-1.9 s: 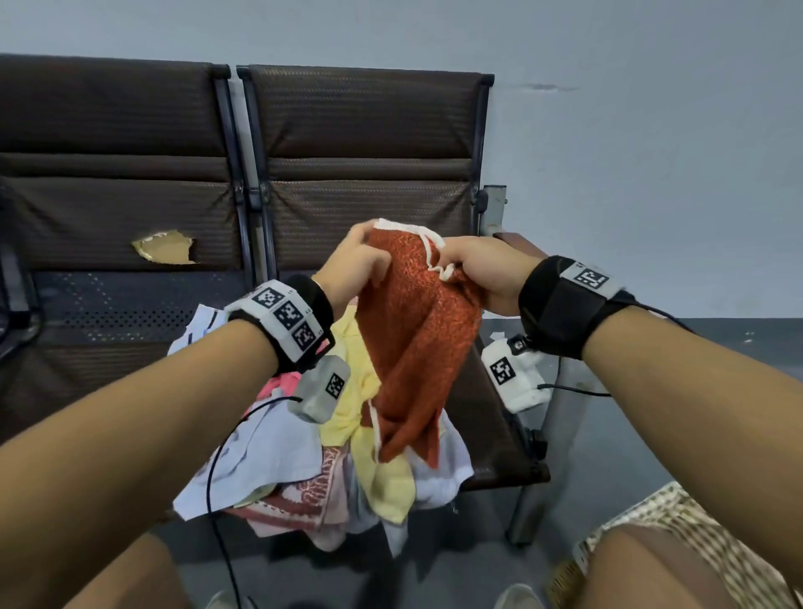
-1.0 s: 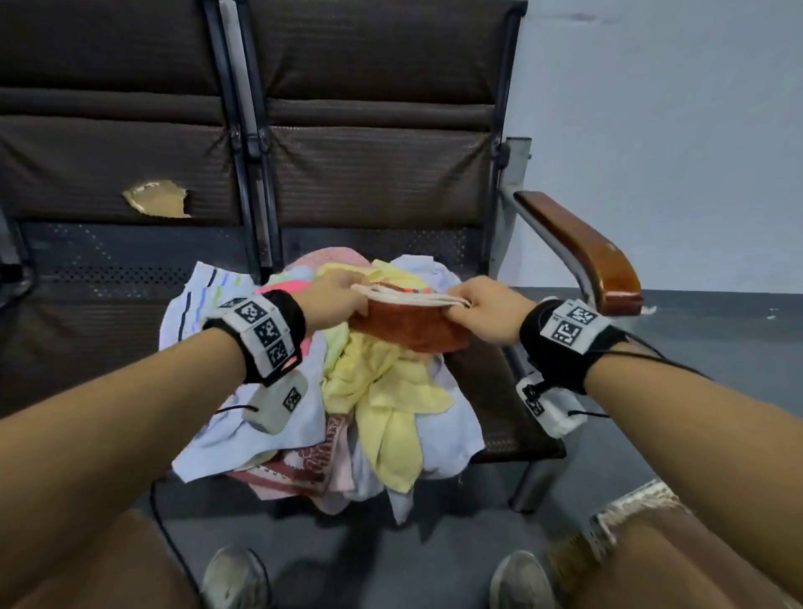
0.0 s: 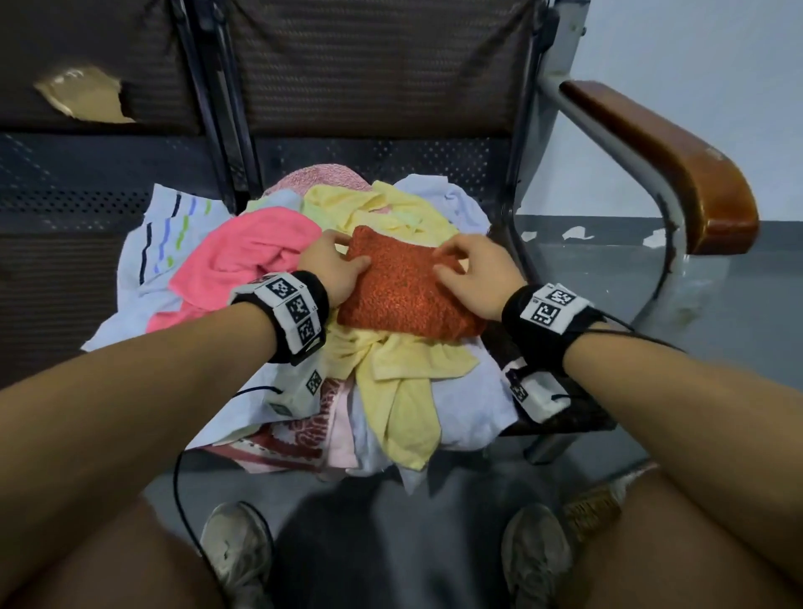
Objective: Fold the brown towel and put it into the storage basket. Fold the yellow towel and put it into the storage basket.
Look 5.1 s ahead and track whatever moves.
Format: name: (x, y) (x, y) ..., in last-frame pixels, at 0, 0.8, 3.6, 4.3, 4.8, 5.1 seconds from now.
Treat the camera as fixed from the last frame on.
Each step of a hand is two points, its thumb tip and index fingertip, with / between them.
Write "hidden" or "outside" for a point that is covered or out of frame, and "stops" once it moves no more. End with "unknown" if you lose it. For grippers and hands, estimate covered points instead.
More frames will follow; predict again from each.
brown towel with white trim: (404, 289) (425, 312) outside hidden hidden hidden
yellow towel: (374, 352) (374, 352) (374, 352) (374, 352) (362, 318) (374, 309)
left hand: (372, 254)/(352, 240) (378, 266)/(371, 267) outside (526, 296)/(515, 295) (353, 358)/(336, 324) (389, 336)/(364, 297)
right hand: (434, 266)/(434, 252) (474, 302)/(468, 299) outside (512, 309)/(502, 315) (377, 349)/(379, 297) (372, 291)/(380, 301)

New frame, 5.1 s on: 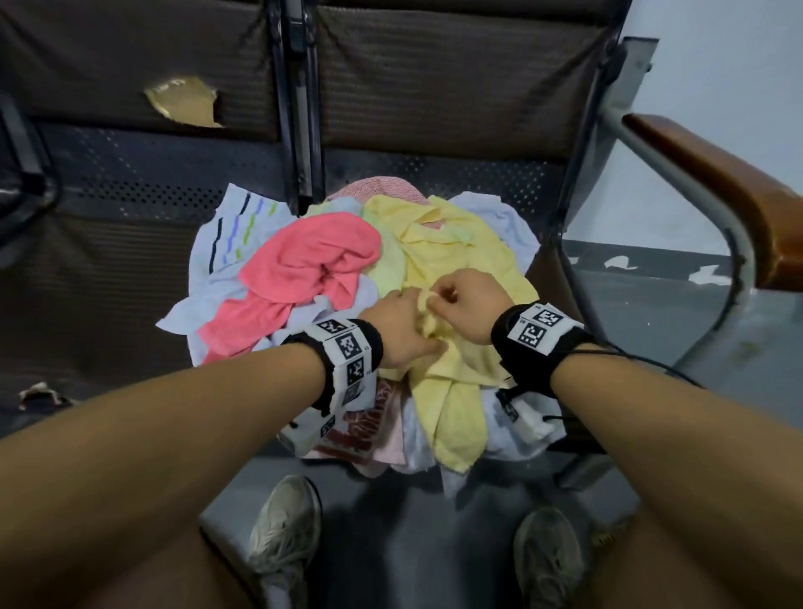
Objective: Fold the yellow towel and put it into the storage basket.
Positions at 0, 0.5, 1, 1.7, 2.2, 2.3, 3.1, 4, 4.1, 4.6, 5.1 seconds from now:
yellow towel: (433, 314) (442, 302) (447, 314) (452, 314) (430, 296) (434, 298) (416, 295) (443, 308) (444, 301) (433, 320) (437, 320)
left hand: (443, 341)/(419, 303) (478, 269)/(469, 278) (459, 291)/(457, 287) (455, 271)/(443, 256) (385, 234)/(393, 226) (433, 250)/(428, 241) (390, 207)/(397, 228) (326, 213)/(350, 191) (330, 217)/(359, 194) (312, 240)/(334, 238) (315, 248)/(323, 245)
right hand: (431, 297)/(436, 307) (463, 292)/(450, 290) (460, 292)/(456, 266) (479, 275)/(480, 273) (465, 257)/(484, 277) (466, 262)/(480, 281) (462, 294)/(432, 308) (500, 243)/(528, 266) (498, 247)/(516, 271) (488, 327)/(530, 333) (504, 308)/(540, 324)

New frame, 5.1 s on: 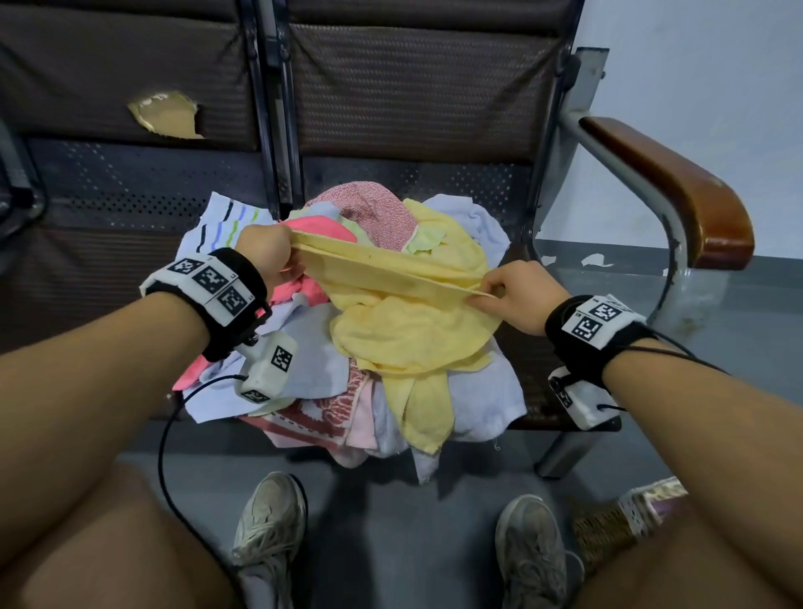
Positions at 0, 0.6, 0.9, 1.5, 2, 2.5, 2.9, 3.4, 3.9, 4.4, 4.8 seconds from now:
yellow towel: (401, 308) (395, 293) (398, 275) (443, 204) (466, 143) (475, 227) (480, 219) (477, 182) (450, 341) (445, 321) (444, 325)
left hand: (288, 245)/(294, 242) (273, 211)/(285, 229) (308, 238)/(303, 227) (319, 63)/(294, 79) outside (433, 97)/(442, 63) (462, 68)/(454, 96) (419, 159)/(433, 156) (409, 298)/(406, 305) (408, 276)/(399, 263) (405, 353)/(423, 312)
right hand: (467, 296)/(500, 310) (485, 270)/(510, 293) (524, 261)/(503, 274) (578, 17)/(579, 70) outside/(560, 35) (534, 104)/(492, 106) (532, 112)/(548, 121) (534, 154)/(530, 179) (504, 322)/(494, 318) (478, 288)/(486, 274) (484, 348)/(461, 329)

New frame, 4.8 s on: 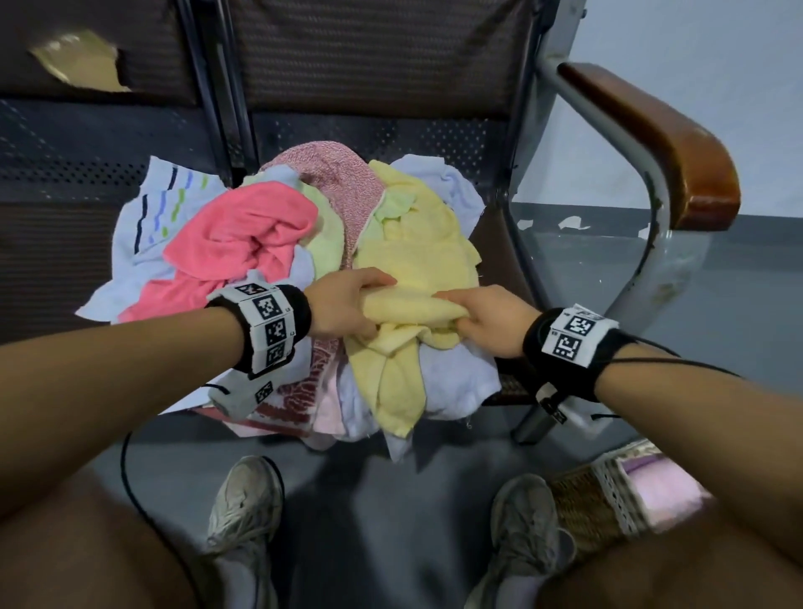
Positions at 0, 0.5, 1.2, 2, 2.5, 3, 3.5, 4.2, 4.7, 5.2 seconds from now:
yellow towel: (414, 299) (423, 299) (453, 281) (766, 420) (676, 499) (685, 500) (685, 500) hidden hidden hidden
yellow towel: (395, 377) (395, 377) (395, 377) (395, 377) (395, 377) (395, 377) (395, 377) (377, 304) (359, 306) (357, 309)
left hand: (373, 331)/(392, 285) (381, 253)/(370, 256) (434, 243)/(420, 222) (738, 423)/(717, 410) unknown
right hand: (457, 323)/(433, 302) (462, 284)/(462, 301) (459, 276)/(470, 238) outside (702, 497)/(689, 500) (731, 474)/(723, 486) (547, 301)/(537, 312) (383, 290)/(383, 302) (413, 274)/(412, 269) (375, 255)/(388, 239)

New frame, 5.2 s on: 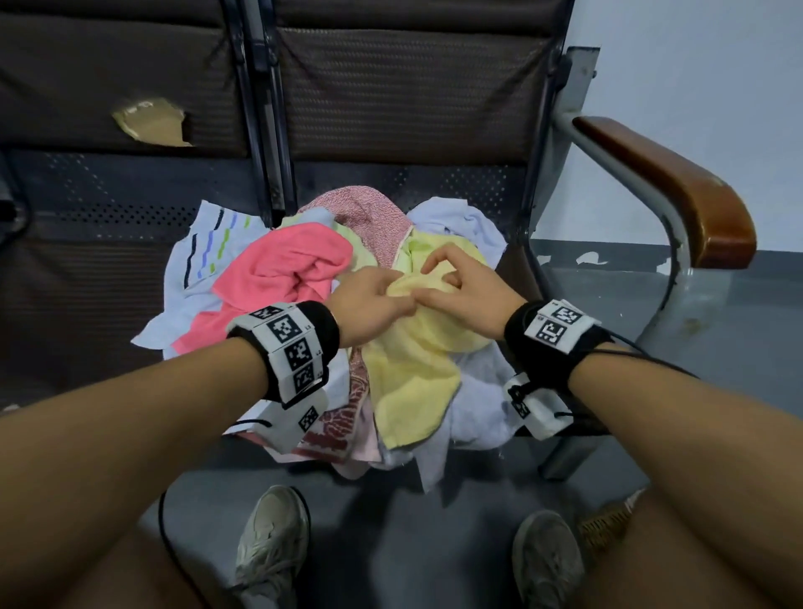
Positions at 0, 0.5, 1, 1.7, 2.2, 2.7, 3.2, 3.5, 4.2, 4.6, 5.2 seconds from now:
yellow towel: (420, 339) (407, 346) (407, 339) (416, 336) (416, 348) (420, 348) (412, 331) (407, 329) (403, 330) (413, 316) (405, 306)
left hand: (418, 302)/(413, 306) (412, 328)/(411, 299) (422, 317)/(405, 299) (404, 268)/(398, 294) (419, 322)/(425, 304) (435, 329)/(429, 327) (422, 296)/(407, 276) (405, 275)/(410, 262) (380, 256)/(389, 255) (386, 259)/(362, 266) (348, 225)/(365, 229)
right hand: (413, 290)/(425, 276) (439, 287)/(422, 279) (488, 279)/(489, 280) (460, 273)/(478, 297) (448, 345)/(426, 327) (469, 258)/(474, 268) (466, 291)/(474, 303) (466, 319)/(489, 319) (462, 330)/(486, 328) (508, 257)/(528, 284) (460, 276)/(475, 282)

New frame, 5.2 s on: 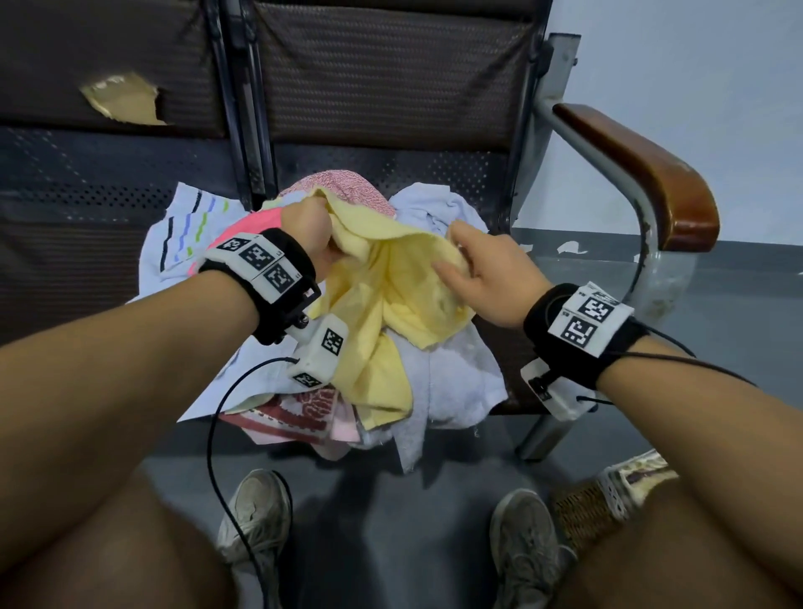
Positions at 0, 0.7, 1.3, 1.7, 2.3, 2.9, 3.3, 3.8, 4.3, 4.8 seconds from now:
yellow towel: (386, 291) (387, 313) (398, 292) (398, 291) (403, 297) (407, 304) (403, 307) (402, 306) (411, 254) (442, 190)
left hand: (327, 206)/(345, 211) (403, 215)/(412, 219) (313, 212)/(333, 218) (315, 205)/(321, 208) (303, 220)/(314, 219) (304, 212)/(310, 205) (299, 254)/(322, 229) (305, 292)/(311, 274) (277, 129)/(291, 169) (297, 70)/(292, 73)
right hand: (437, 256)/(451, 263) (403, 252)/(416, 280) (470, 244)/(484, 270) (456, 298)/(475, 292) (482, 267)/(514, 291) (477, 291)/(507, 300) (500, 297)/(511, 306) (503, 274)/(511, 276) (554, 195)/(540, 214) (589, 43)/(583, 84)

